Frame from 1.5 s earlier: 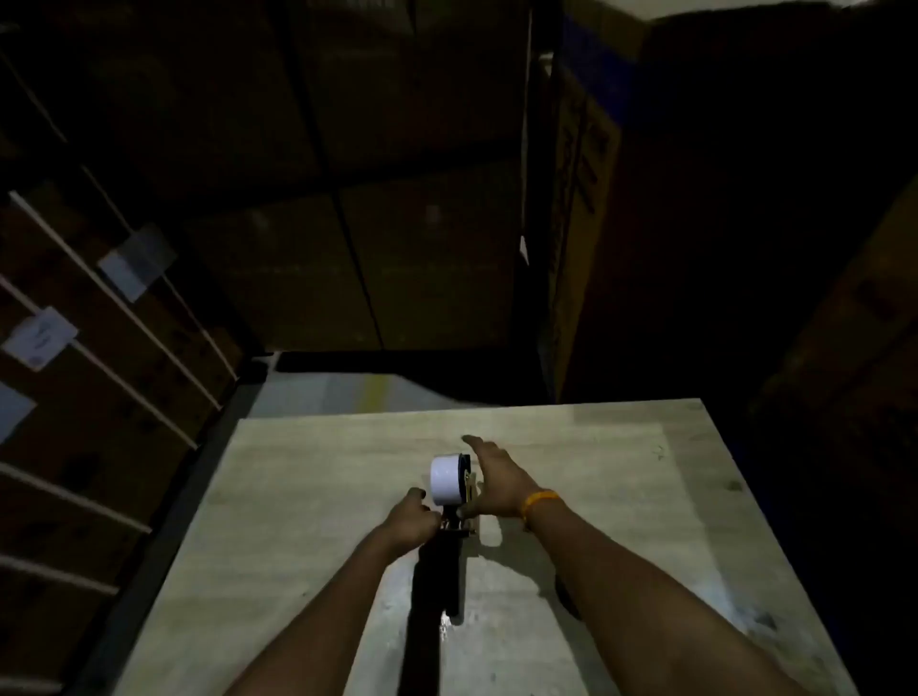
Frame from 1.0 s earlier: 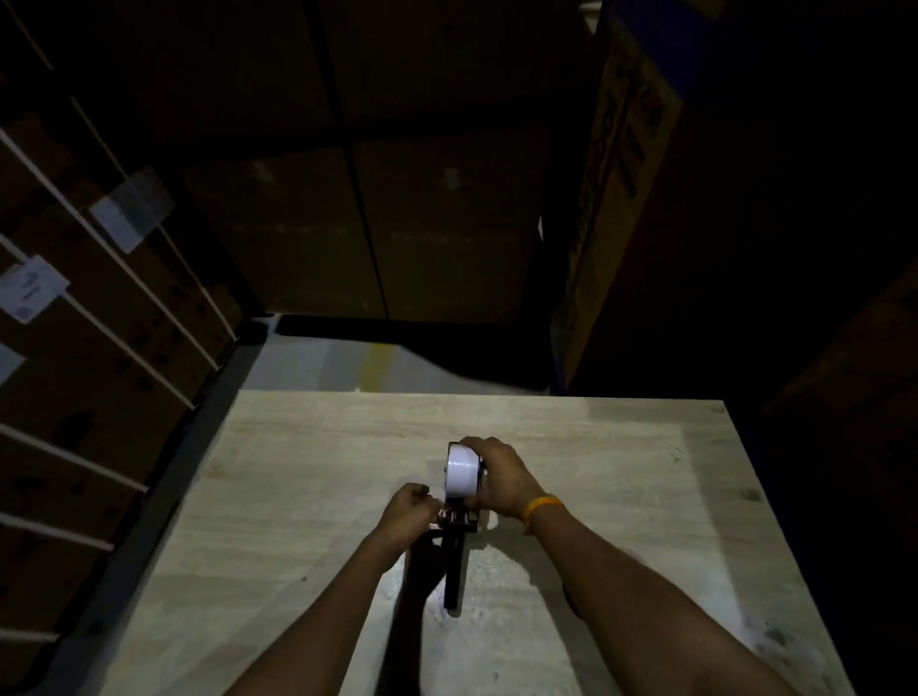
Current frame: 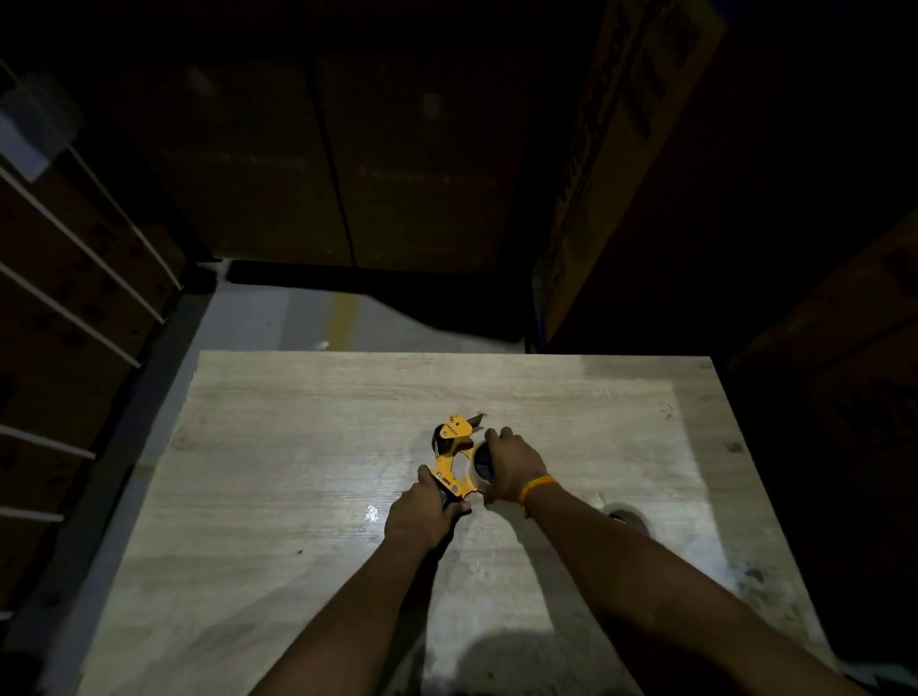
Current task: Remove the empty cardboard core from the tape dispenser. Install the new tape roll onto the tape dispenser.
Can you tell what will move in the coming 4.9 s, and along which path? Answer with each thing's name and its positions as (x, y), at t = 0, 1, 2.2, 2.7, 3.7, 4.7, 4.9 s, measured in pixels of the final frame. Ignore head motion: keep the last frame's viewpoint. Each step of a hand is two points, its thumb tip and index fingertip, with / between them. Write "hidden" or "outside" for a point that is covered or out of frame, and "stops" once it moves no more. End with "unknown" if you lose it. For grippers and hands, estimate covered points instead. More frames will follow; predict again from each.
yellow and black tape dispenser: (453, 471) (455, 469) (449, 466) (447, 467) (460, 481) (470, 495) (470, 494)
empty cardboard tape core: (485, 464) (485, 464) (480, 462) (484, 467) (585, 456) stops
clear packing tape roll: (625, 522) (625, 522) (625, 522) (625, 522) (625, 522) (637, 550) (629, 545)
left hand: (473, 503)/(430, 481) (475, 506)/(434, 483) (433, 491)/(428, 488) (431, 506)/(420, 486) (449, 558)/(438, 516) (459, 596)/(448, 531) (454, 599)/(439, 533)
right hand: (482, 493)/(490, 441) (498, 497)/(491, 437) (478, 493)/(480, 462) (503, 488)/(471, 434) (579, 482)/(595, 450) (612, 585)/(625, 527) (606, 576)/(620, 525)

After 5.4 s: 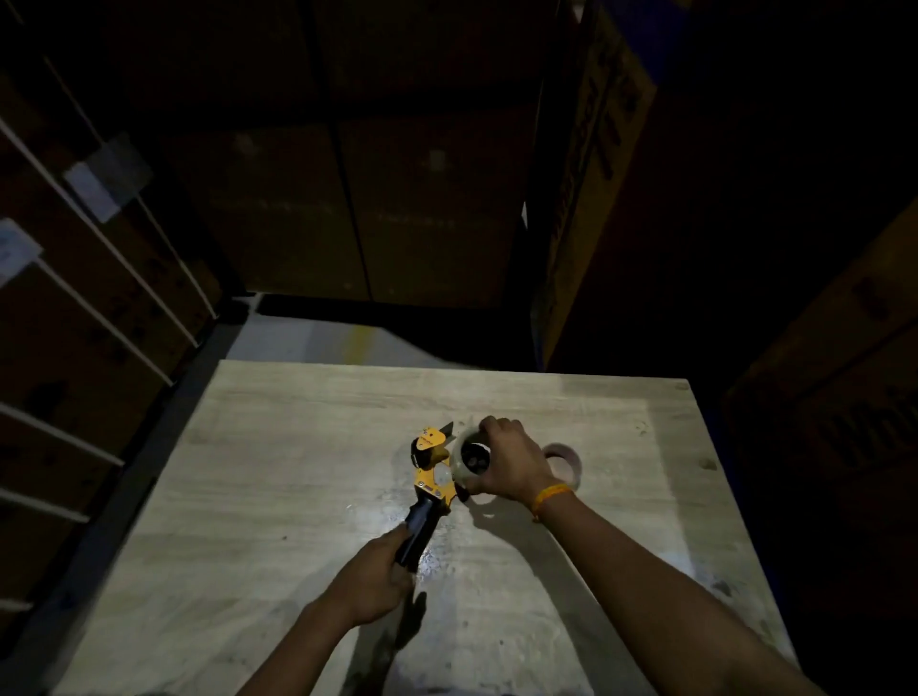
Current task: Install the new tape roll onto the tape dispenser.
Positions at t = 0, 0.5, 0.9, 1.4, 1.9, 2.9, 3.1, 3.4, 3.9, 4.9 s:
clear packing tape roll: (475, 456) (465, 456) (466, 461) (474, 457) (475, 463) (455, 467) (456, 467) (466, 469) (455, 471) (454, 471)
left hand: (407, 578)/(406, 521) (403, 568)/(417, 520) (408, 568)/(417, 516) (401, 567)/(424, 517) (401, 562)/(413, 541) (410, 576)/(425, 565) (417, 577)/(431, 568) (427, 577)/(437, 568) (424, 582)/(437, 570) (424, 585)/(436, 573)
right hand: (462, 485)/(483, 436) (456, 484)/(473, 445) (451, 488)/(475, 457) (409, 495)/(429, 461) (429, 489)/(426, 465) (455, 458)/(455, 460) (461, 465)/(454, 451) (480, 494)/(474, 475) (443, 456)/(461, 450) (435, 485)/(436, 483)

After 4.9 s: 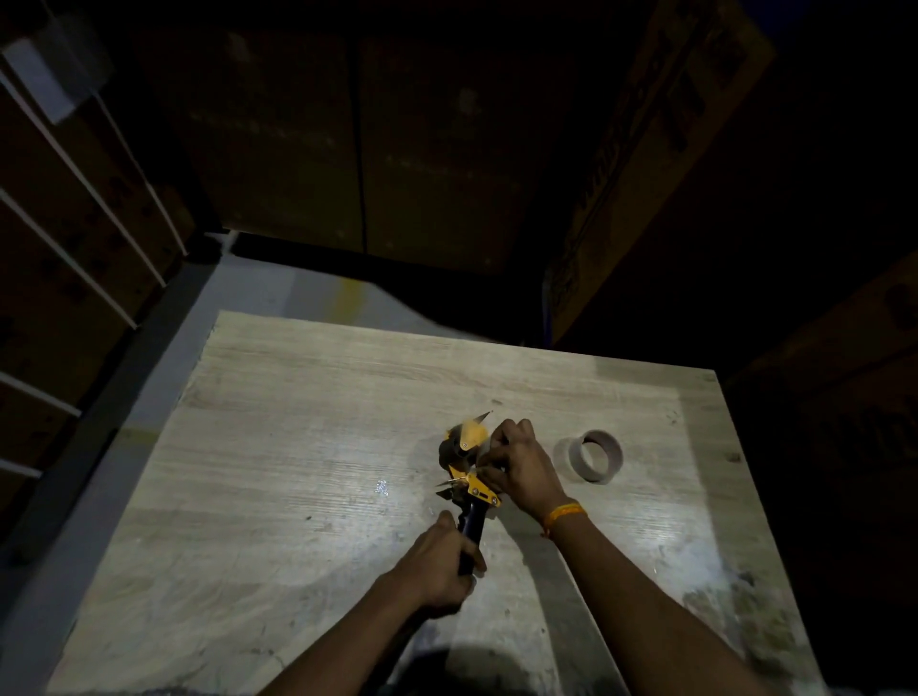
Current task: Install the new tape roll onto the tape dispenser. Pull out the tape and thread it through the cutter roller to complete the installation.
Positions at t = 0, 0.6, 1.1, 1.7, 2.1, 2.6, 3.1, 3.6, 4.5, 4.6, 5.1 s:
yellow and black tape dispenser: (469, 484) (465, 483) (476, 488) (477, 486) (484, 484) (501, 481) (510, 478) (505, 476) (504, 459) stops
clear packing tape roll: (496, 455) (500, 446) (500, 453) (501, 451) (504, 448) (520, 447) (521, 446) (517, 444) (512, 443) (512, 444) (504, 453)
left hand: (474, 577)/(484, 563) (476, 573)/(489, 554) (475, 464)/(460, 463) (465, 468)/(458, 462) (443, 483)/(440, 476) (446, 447)/(454, 437) (442, 437)/(455, 445) (476, 456)/(457, 466) (458, 427)/(465, 427) (459, 424)/(465, 423) (461, 418)/(463, 416)
right hand: (481, 470)/(482, 469) (478, 467)/(486, 466) (442, 548)/(479, 558) (457, 536)/(468, 550) (472, 528)/(477, 551) (496, 528)/(502, 548) (525, 531)/(532, 542) (524, 527)/(534, 531) (514, 516)/(526, 531) (512, 520)/(525, 537) (509, 527)/(524, 549)

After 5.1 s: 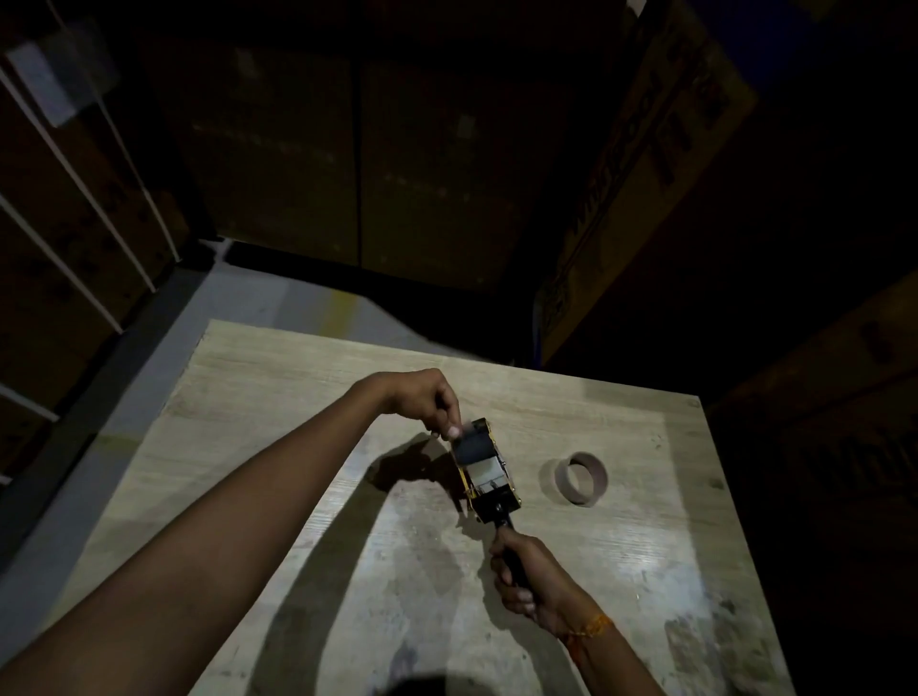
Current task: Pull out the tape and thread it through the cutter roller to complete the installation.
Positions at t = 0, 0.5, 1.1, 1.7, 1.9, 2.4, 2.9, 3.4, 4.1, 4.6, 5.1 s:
yellow and black tape dispenser: (489, 485) (488, 486) (479, 473) (480, 470) (474, 477) (463, 513) (456, 518) (445, 512) (446, 486) (448, 492) (437, 507)
clear packing tape roll: (491, 472) (488, 473) (479, 465) (481, 470) hidden hidden hidden (444, 508) (445, 480) hidden hidden
left hand: (449, 436)/(451, 434) (467, 426)/(463, 428) (466, 397)/(460, 395) (466, 379)/(477, 377) (457, 387)/(472, 389) (443, 433)/(451, 430) (443, 439)/(450, 444) (419, 424)/(435, 429) (420, 412)/(437, 415) (421, 417)/(439, 422) (424, 430)/(430, 432)
right hand: (493, 548)/(507, 571) (481, 550)/(491, 577) (466, 554)/(474, 560) (465, 551)/(467, 549) (450, 560)/(451, 558) (442, 544)/(440, 535) (437, 552)/(430, 543) (443, 545)/(435, 546) (449, 496)/(444, 553) (458, 496)/(435, 554) (467, 475)/(428, 523)

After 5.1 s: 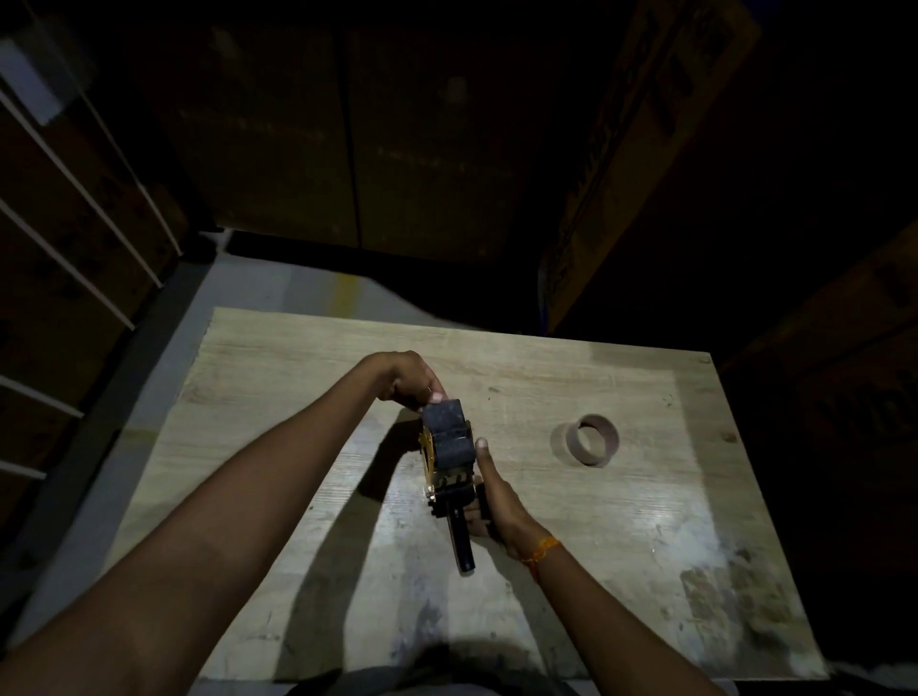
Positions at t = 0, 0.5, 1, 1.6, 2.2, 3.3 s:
yellow and black tape dispenser: (450, 474) (450, 471) (455, 471) (454, 470) (454, 473) (460, 435)
left hand: (433, 401)/(439, 403) (433, 398)/(439, 403) (438, 425)/(446, 414) (437, 417)/(446, 410) (423, 404)/(437, 407) (420, 482)/(432, 491)
right hand: (477, 440)/(443, 489) (439, 424)/(450, 431) (441, 424)/(446, 426) (458, 430)/(455, 426) (494, 444)/(470, 488) (467, 474)/(480, 480)

